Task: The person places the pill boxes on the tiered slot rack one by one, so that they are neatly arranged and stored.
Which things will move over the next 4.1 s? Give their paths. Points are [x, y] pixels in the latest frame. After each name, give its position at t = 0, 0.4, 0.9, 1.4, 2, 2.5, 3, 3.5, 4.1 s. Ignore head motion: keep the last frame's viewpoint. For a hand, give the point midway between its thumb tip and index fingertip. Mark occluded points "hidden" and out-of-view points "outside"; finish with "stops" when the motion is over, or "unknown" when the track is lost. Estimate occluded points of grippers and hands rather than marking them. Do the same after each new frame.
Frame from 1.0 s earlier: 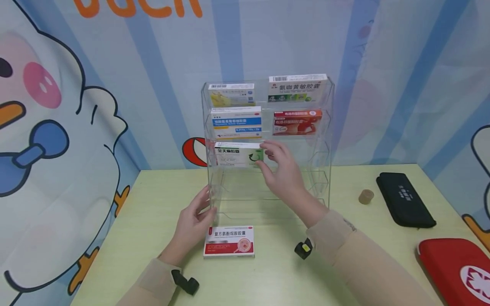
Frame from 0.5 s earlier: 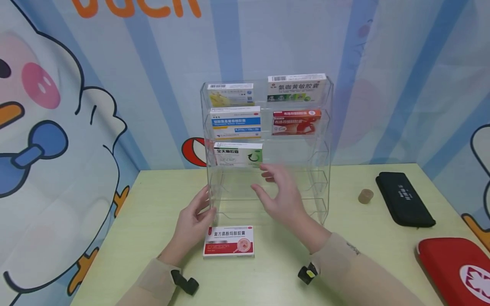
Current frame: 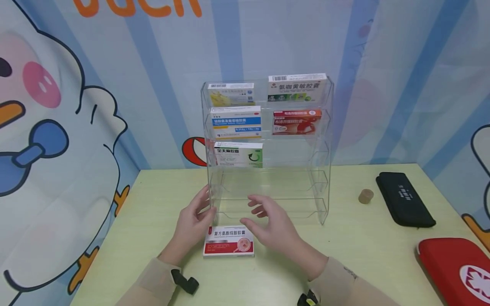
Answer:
white and red pill box: [229, 241] [229, 241] [229, 241] [231, 239] [236, 237] [241, 230] [261, 196] [290, 153] [296, 141]
right hand: [244, 204] [244, 218] [242, 229] [243, 226] [248, 224] [254, 219] [274, 191] [305, 153] [309, 139]

